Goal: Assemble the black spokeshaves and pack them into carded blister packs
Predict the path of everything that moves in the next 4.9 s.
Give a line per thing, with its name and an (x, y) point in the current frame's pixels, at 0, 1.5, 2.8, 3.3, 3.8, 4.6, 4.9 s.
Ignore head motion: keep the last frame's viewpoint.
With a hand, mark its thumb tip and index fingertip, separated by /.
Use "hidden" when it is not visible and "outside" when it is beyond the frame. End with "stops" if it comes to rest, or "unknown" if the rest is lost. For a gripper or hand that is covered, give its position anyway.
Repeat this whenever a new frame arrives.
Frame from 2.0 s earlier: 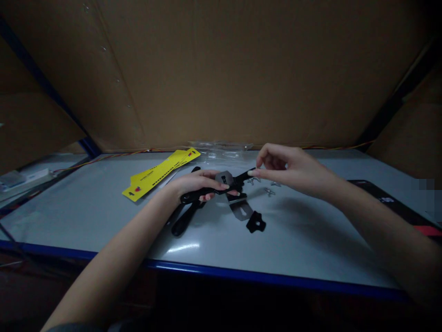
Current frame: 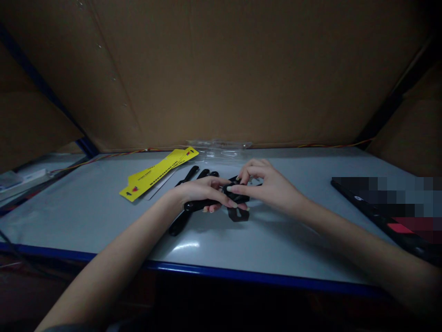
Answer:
black spokeshave body: (227, 198) (226, 196) (221, 185) (225, 191) stops
black cap iron: (238, 193) (238, 192) (226, 180) (232, 185) (232, 187) (232, 187) (231, 183)
small silver screw: hidden hidden (258, 178) (241, 184) (233, 182) (234, 183) (231, 180)
left hand: (236, 207)/(243, 196) (238, 202)/(245, 196) (230, 184)/(231, 186) (236, 191)/(236, 190) (239, 194)/(238, 194) (242, 197)/(240, 194) (239, 193)/(238, 191)
right hand: (232, 189)/(245, 189) (234, 187)/(238, 191) (261, 174)/(258, 179) (241, 180)/(243, 186) (237, 180)/(233, 185) (237, 182)/(230, 182) (240, 185)/(232, 184)

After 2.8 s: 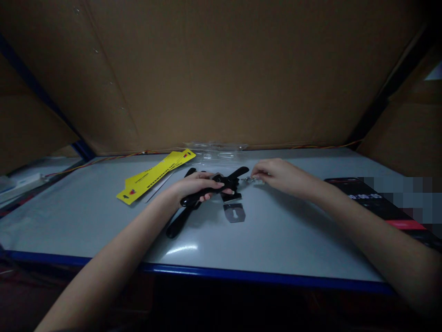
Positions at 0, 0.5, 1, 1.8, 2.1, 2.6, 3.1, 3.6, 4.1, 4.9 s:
black cap iron: (222, 182) (228, 186) (228, 189) (228, 188) (227, 184) (227, 184) (227, 188) (229, 186) (227, 182) (227, 183)
small silver screw: (254, 179) (236, 185) (229, 183) (230, 184) (227, 181) (226, 179) (226, 184) (229, 182) stops
left hand: (226, 186)/(227, 187) (232, 192)/(232, 191) (234, 195)/(234, 195) (237, 197)/(236, 195) (235, 194)/(234, 192) (235, 201)/(234, 192) (227, 192)/(233, 189) (234, 198)/(235, 193) (230, 194)/(232, 190) (229, 194)/(232, 188)
right hand: (256, 175)/(254, 181) (237, 182)/(239, 187) (233, 181)/(229, 186) (232, 183)/(226, 183) (235, 186)/(228, 185) (235, 187)/(227, 184) (231, 187)/(223, 182) (233, 183)/(229, 181) (229, 186)/(235, 189) (237, 184)/(235, 187)

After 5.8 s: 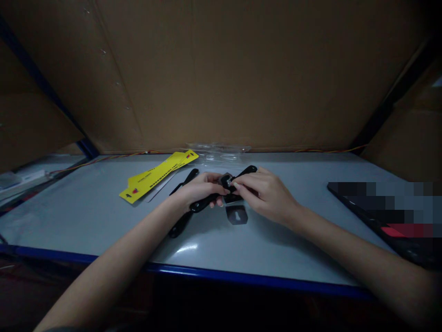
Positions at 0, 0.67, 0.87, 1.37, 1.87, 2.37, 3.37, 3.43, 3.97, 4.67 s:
black spokeshave body: (224, 189) (224, 189) (224, 189) (224, 191) (226, 192) (220, 182) (207, 181) (207, 181) (211, 179) (221, 185)
black cap iron: (227, 183) (227, 182) (227, 182) (228, 185) (229, 187) (221, 176) (208, 174) (207, 174) (210, 176) hidden
small silver screw: (230, 183) (229, 182) (229, 181) (229, 185) (232, 185) (219, 174) hidden hidden hidden hidden
clear plastic blister: (218, 151) (218, 151) (218, 151) (218, 151) (218, 151) (218, 151) (218, 151) (213, 147) (207, 113) (202, 201)
left hand: (230, 193)/(234, 189) (231, 195)/(233, 190) (231, 194)/(234, 189) (234, 197)/(234, 193) (236, 199)/(235, 191) (234, 182)/(229, 182) (219, 178)/(217, 180) (219, 178)/(218, 180) (206, 162)/(220, 174) (223, 175)/(233, 181)
right hand: (238, 187)/(233, 191) (236, 188)/(229, 190) (239, 185)/(234, 188) (234, 185)/(237, 186) (235, 184)/(240, 196) (250, 164)/(252, 169) (240, 149)/(235, 142) (241, 149)/(236, 146) (252, 123)/(243, 116) (255, 160)/(239, 151)

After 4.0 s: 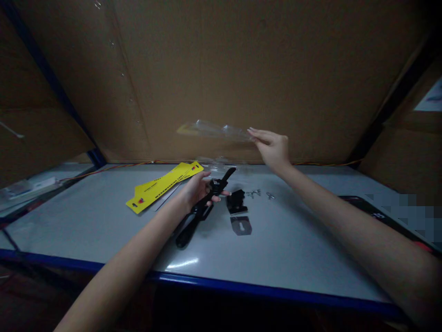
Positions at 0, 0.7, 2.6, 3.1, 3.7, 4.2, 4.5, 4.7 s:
black spokeshave body: (215, 189) (227, 195) (242, 174) (257, 166) (259, 165) (248, 185) (263, 199) (269, 205)
clear plastic blister: (218, 132) (220, 209) (248, 175) (269, 164) (272, 163) (259, 188) (274, 205) (280, 211)
yellow backing card: (164, 186) (164, 186) (163, 190) (166, 179) (188, 218) (184, 164) (174, 172) (167, 177)
left hand: (211, 172)/(224, 184) (229, 185)/(238, 191) (172, 184)/(159, 182) (174, 169)/(168, 165) (197, 205)/(190, 197) (185, 159)/(184, 151) unknown
right hand: (254, 138)/(246, 131) (258, 172)/(244, 164) (238, 186)/(237, 174) (248, 170)/(247, 166) (251, 168)/(251, 164) (249, 199)/(236, 188) (271, 214)/(254, 207) (280, 219)/(260, 214)

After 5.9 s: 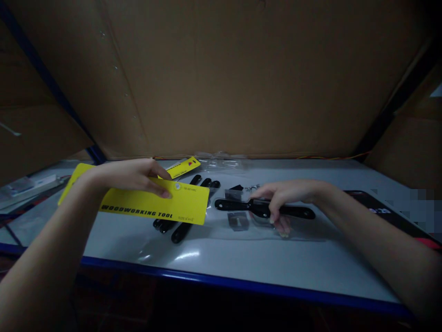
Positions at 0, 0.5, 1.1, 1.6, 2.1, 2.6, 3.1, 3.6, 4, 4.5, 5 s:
black spokeshave body: (262, 208) (257, 210) (253, 219) (252, 228) (273, 232) (285, 245) hidden hidden hidden (130, 194) (127, 198)
clear plastic blister: (265, 215) (262, 219) (259, 231) (256, 239) (278, 248) (286, 257) hidden hidden hidden (130, 196) (125, 201)
yellow backing card: (137, 195) (150, 198) (178, 205) (192, 199) (211, 185) (227, 199) (237, 204) (225, 176) (145, 150) (136, 197) (126, 204)
left hand: (171, 196)/(172, 195) (182, 199)/(182, 196) (206, 207)/(201, 185) (214, 202)/(203, 175) (176, 150)/(180, 153) (191, 159)/(190, 145) (201, 170)/(201, 152) (226, 183)/(224, 167) (141, 165)/(140, 153) (146, 193)/(138, 188) (203, 205)/(188, 205)
right hand: (273, 224)/(249, 217) (266, 228)/(244, 218) (252, 234)/(229, 222) (227, 224)/(219, 221) (245, 222)/(222, 208) (227, 190)/(221, 205) (229, 190)/(221, 198) (231, 166)/(217, 170) (236, 170)/(236, 172) (236, 175)/(238, 179) (240, 175)/(241, 178)

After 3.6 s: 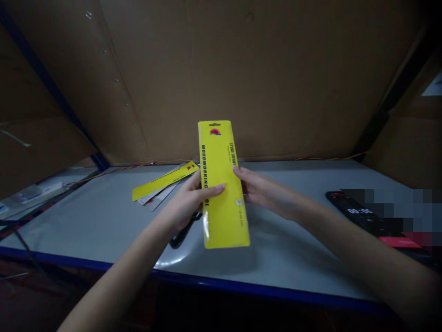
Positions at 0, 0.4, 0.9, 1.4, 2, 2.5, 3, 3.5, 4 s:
yellow backing card: (222, 183) (148, 157) (139, 202) (131, 210) stops
black spokeshave body: (183, 234) (183, 234) (183, 234) (183, 234) (201, 210) (206, 211) (206, 214) (208, 198) (228, 223)
slotted steel blade: (237, 223) (237, 223) (237, 223) (237, 223) (237, 223) (235, 224) (236, 232) (229, 220) (233, 205)
left hand: (226, 187)/(223, 171) (144, 171)/(143, 159) (149, 197)/(141, 193) (205, 209)/(190, 208) (212, 215)/(205, 201) (213, 205)/(210, 200) (222, 217)/(213, 208) (221, 197)/(216, 196) (233, 204)/(239, 227)
right hand: (230, 171)/(217, 174) (235, 174)/(235, 176) (235, 179)/(237, 182) (239, 178)/(241, 181) (241, 192)/(238, 189) (239, 220)/(238, 207) (243, 240)/(241, 222) (236, 226)/(227, 216) (239, 201)/(221, 182)

